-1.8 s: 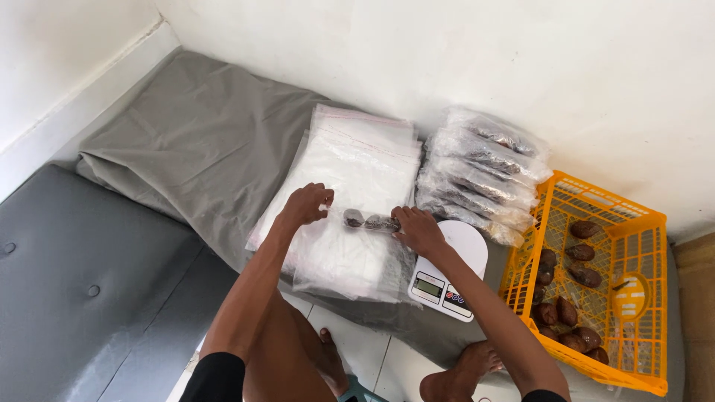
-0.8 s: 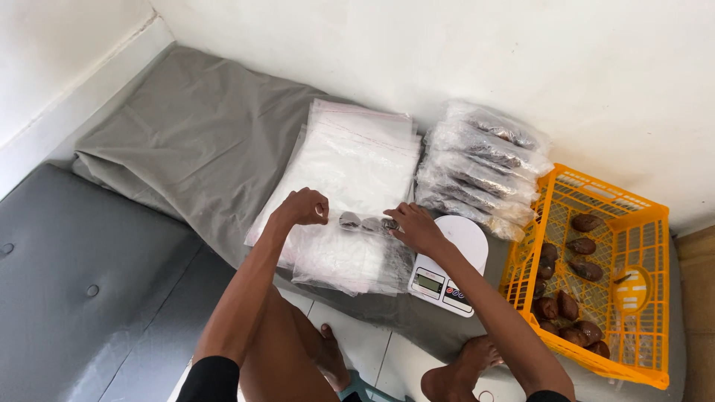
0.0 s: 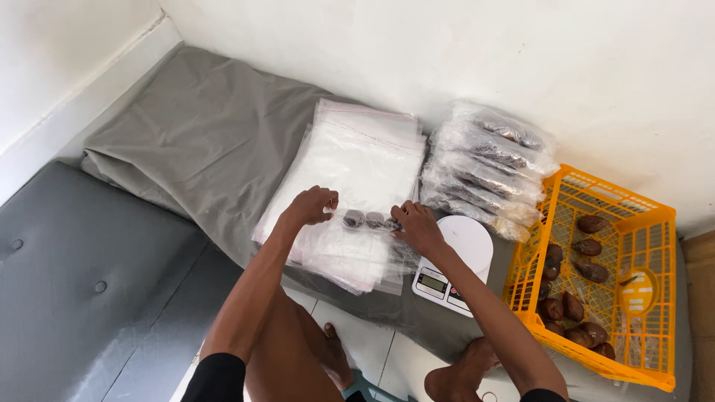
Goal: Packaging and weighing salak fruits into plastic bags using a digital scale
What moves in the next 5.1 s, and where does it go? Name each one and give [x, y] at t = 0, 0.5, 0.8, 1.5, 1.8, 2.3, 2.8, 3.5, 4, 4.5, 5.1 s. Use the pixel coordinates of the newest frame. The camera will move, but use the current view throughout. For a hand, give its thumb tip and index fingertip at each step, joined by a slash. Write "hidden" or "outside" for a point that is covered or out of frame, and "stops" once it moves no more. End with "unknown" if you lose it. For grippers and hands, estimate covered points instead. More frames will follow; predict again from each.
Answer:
clear plastic bag of salak fruits: [368, 221] [368, 223] [369, 227] [366, 232] [367, 230] [365, 229] [363, 233] [359, 244] [359, 249] [360, 249] [394, 243]
left hand: [330, 218]/[331, 209] [330, 221]/[332, 215] [338, 226]/[331, 222] [331, 231]/[336, 218] [331, 226]/[337, 212] [327, 221]/[332, 216] [331, 230]/[334, 224] [320, 237]/[332, 221] [321, 241]/[331, 229] [328, 240]/[334, 229] [360, 245]/[365, 235]
right hand: [392, 233]/[397, 221] [400, 236]/[398, 228] [398, 241]/[395, 220] [394, 247]/[394, 229] [401, 243]/[396, 229] [397, 243]/[394, 226] [396, 251]/[392, 240] [391, 263]/[390, 242] [388, 267]/[393, 248] [387, 273]/[393, 243] [428, 264]/[433, 235]

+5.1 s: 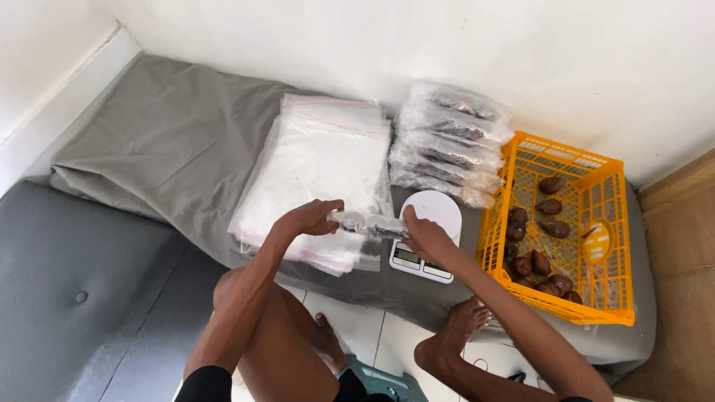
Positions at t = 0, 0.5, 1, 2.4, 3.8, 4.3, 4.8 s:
clear plastic bag of salak fruits: [370, 224] [404, 227] [431, 221] [437, 188] [444, 141] stops
left hand: [335, 229]/[339, 219] [377, 202]/[354, 231] [403, 187]/[385, 221] [399, 176]/[400, 167] [400, 146]/[412, 127] [416, 142]/[416, 130] [423, 146]/[427, 126]
right hand: [405, 243]/[407, 214] [433, 247]/[438, 243] [472, 207]/[464, 200] [474, 195]/[476, 191] [487, 159]/[487, 149] [486, 155]/[490, 151] [468, 157]/[478, 140]

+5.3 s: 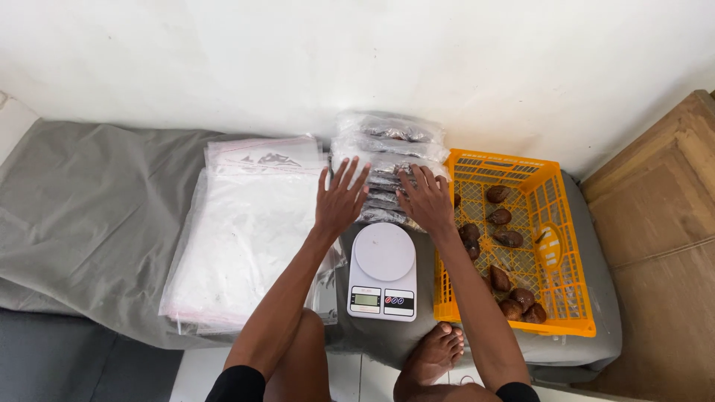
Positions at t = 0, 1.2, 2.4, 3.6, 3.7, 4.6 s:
round brown salak fruit: hidden [472, 217] [472, 217] [472, 217] [472, 217] [483, 204]
left hand: [367, 187]/[370, 164] [367, 207]/[377, 181] [380, 201]/[370, 174] [371, 205]/[357, 176] [370, 205]/[357, 176] [375, 213]/[369, 184]
right hand: [397, 190]/[401, 173] [414, 277]/[425, 254] [547, 255]/[554, 250] [470, 216]/[471, 214] [471, 217]/[474, 215] [480, 200]/[486, 200]

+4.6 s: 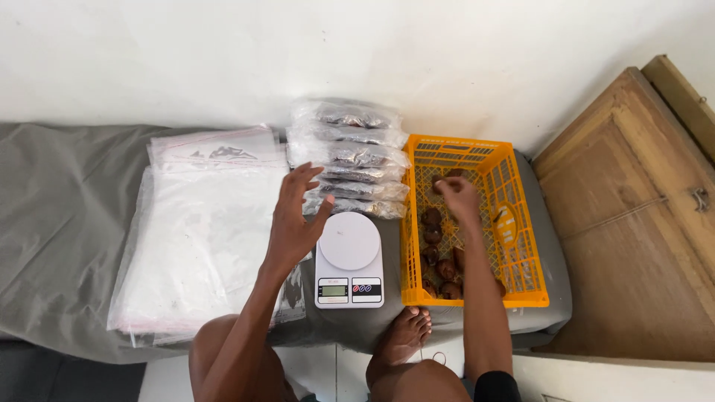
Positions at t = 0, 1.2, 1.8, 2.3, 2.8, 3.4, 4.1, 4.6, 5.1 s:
round brown salak fruit: [439, 184] [352, 248] [361, 233] [357, 255] [373, 279] [387, 295] [390, 296] hidden hidden
left hand: [330, 198]/[323, 169] [360, 260]/[362, 228] [361, 249]/[360, 221] [349, 223]/[348, 217] [327, 213]/[325, 201] [348, 221]/[345, 204] [389, 316]/[377, 280] [386, 305]/[383, 278] [383, 303]/[378, 272]
right hand: [438, 181]/[444, 181] [359, 260]/[367, 205] [366, 247]/[374, 203] [371, 233]/[384, 199] [366, 283]/[375, 250] [388, 281]/[388, 276] [401, 281]/[390, 262] [412, 293]/[397, 282] [403, 287]/[394, 282]

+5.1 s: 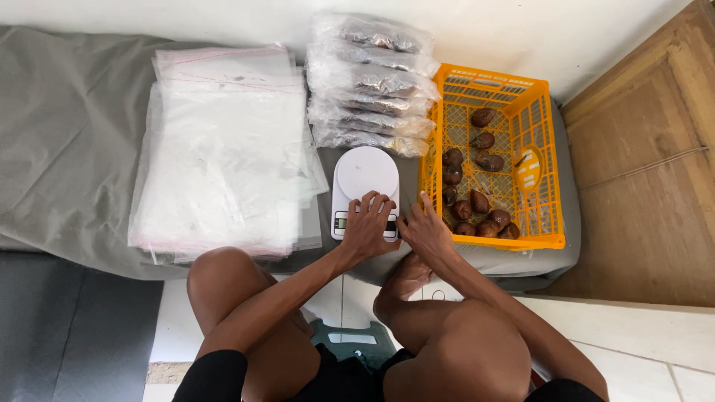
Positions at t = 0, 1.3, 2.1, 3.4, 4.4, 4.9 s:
round brown salak fruit: hidden [434, 206] [510, 183] [486, 182] stops
pointed brown salak fruit: [479, 201] [479, 201] [479, 201] [477, 197] [488, 165] [379, 156]
left hand: [396, 240]/[393, 209] [357, 188]/[349, 135] [368, 185]/[366, 139] [376, 185]/[376, 144] [391, 180]/[395, 149] [360, 170]/[360, 142]
right hand: [415, 227]/[407, 222] [432, 221]/[445, 193] [510, 196]/[522, 171] [473, 205]/[490, 206] [502, 166]/[464, 161] [383, 170]/[386, 148]

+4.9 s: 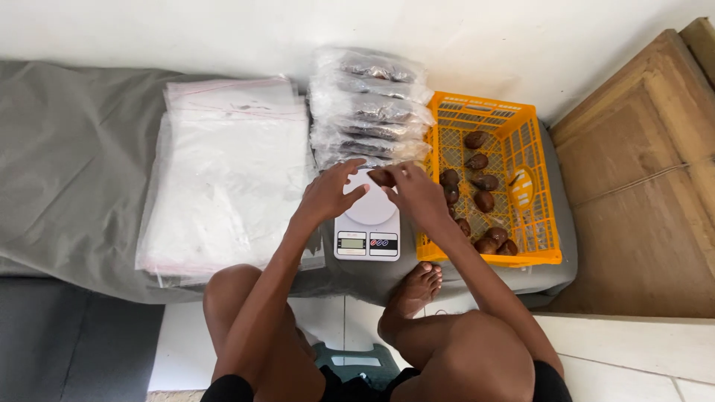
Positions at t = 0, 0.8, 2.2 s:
pointed brown salak fruit: [382, 176] [363, 183] [372, 179]
right hand: [385, 189]/[388, 169] [380, 196]/[381, 181] [489, 255]/[481, 234]

